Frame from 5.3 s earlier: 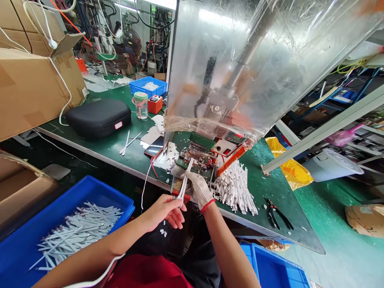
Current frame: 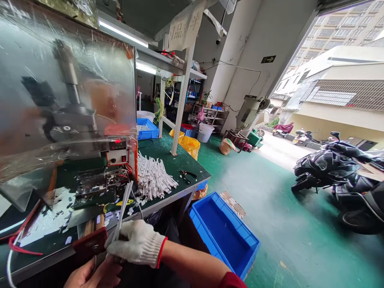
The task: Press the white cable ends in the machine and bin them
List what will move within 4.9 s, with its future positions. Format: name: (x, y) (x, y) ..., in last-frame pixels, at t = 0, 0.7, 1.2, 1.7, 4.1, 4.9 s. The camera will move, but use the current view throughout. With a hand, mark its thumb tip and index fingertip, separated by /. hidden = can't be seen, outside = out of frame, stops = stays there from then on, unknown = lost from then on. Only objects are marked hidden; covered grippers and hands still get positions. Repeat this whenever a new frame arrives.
pair of white cable strips: (121, 218) (108, 223) (94, 220) (83, 218) (92, 234) (31, 274)
right hand: (109, 251)/(109, 243) (99, 236)/(100, 237) (96, 210)/(93, 219) (87, 211)/(88, 217) (98, 192)/(95, 200) (165, 163)/(164, 177)

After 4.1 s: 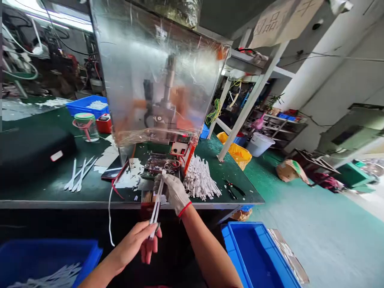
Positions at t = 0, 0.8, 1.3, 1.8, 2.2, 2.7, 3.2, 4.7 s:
pair of white cable strips: (157, 206) (126, 214) (91, 170) stops
pair of white cable strips: hidden hidden hidden (208, 159) (185, 194) (167, 194) (162, 189) (152, 194)
left hand: (159, 220)/(160, 235) (111, 255)/(113, 275) (92, 179)/(76, 186) (113, 201)/(110, 209) (178, 211)/(174, 220) (160, 215)/(158, 230) (159, 214)/(160, 220) (155, 199)/(161, 216)
right hand: (163, 173)/(158, 178) (223, 169)/(219, 182) (203, 174)/(205, 178) (204, 164)/(208, 165) (182, 183)/(186, 191) (166, 180)/(170, 187) (161, 178)/(165, 185) (151, 171)/(150, 176)

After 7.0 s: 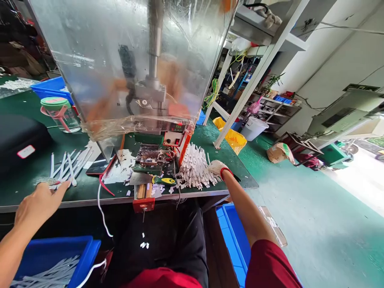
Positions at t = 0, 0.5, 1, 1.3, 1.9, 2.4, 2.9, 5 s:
pair of white cable strips: hidden (202, 166) (164, 181) (156, 180) (142, 183) (142, 185) (143, 187) (60, 164)
left hand: (69, 179)/(49, 192) (135, 214)/(138, 220) (156, 207)/(156, 215) (155, 208)/(155, 221) (146, 202)/(152, 214) (146, 201)/(152, 213) (145, 195)/(155, 211) (64, 181)/(57, 195)
right hand: (203, 160)/(208, 165) (198, 167)/(199, 171) (156, 191)/(157, 195) (149, 197)/(149, 200) (142, 175)/(140, 183) (141, 176)/(141, 181) (143, 164)/(140, 171) (190, 184)/(189, 185)

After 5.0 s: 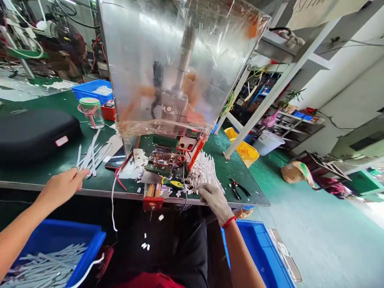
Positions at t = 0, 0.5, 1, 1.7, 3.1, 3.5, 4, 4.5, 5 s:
pair of white cable strips: hidden hidden (222, 158) (167, 189) (156, 182) (156, 184) (155, 187) (155, 188) (156, 194)
left hand: (89, 170)/(81, 181) (101, 201)/(103, 198) (142, 211)/(147, 213) (157, 218)/(163, 220) (158, 200)/(161, 211) (158, 200)/(161, 211) (157, 195)/(161, 213) (158, 195)/(162, 212) (157, 210)/(158, 224)
right hand: (198, 190)/(197, 191) (206, 158)/(205, 159) (218, 164)/(219, 166) (170, 174)/(172, 181) (156, 174)/(152, 180) (155, 174)/(153, 179) (158, 165)/(154, 171) (158, 166)/(153, 171) (159, 169)/(155, 174)

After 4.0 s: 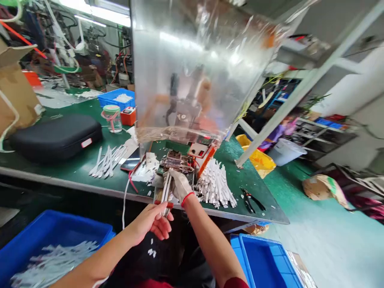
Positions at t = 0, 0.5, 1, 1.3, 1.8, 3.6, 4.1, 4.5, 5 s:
pair of white cable strips: (166, 192) (167, 192) (167, 199) (169, 211) (130, 229) hidden hidden hidden hidden
left hand: (169, 199)/(172, 219) (169, 200)/(172, 218) (168, 215)/(169, 230) (155, 235)/(145, 262) (121, 264)/outside (138, 216)/(134, 227) (147, 218)/(139, 229) (147, 220)/(142, 231) (175, 223)/(174, 225)
right hand: (170, 170)/(166, 175) (170, 170)/(165, 176) (171, 174)/(167, 178) (191, 179)/(189, 183) (254, 176)/(250, 191) unknown

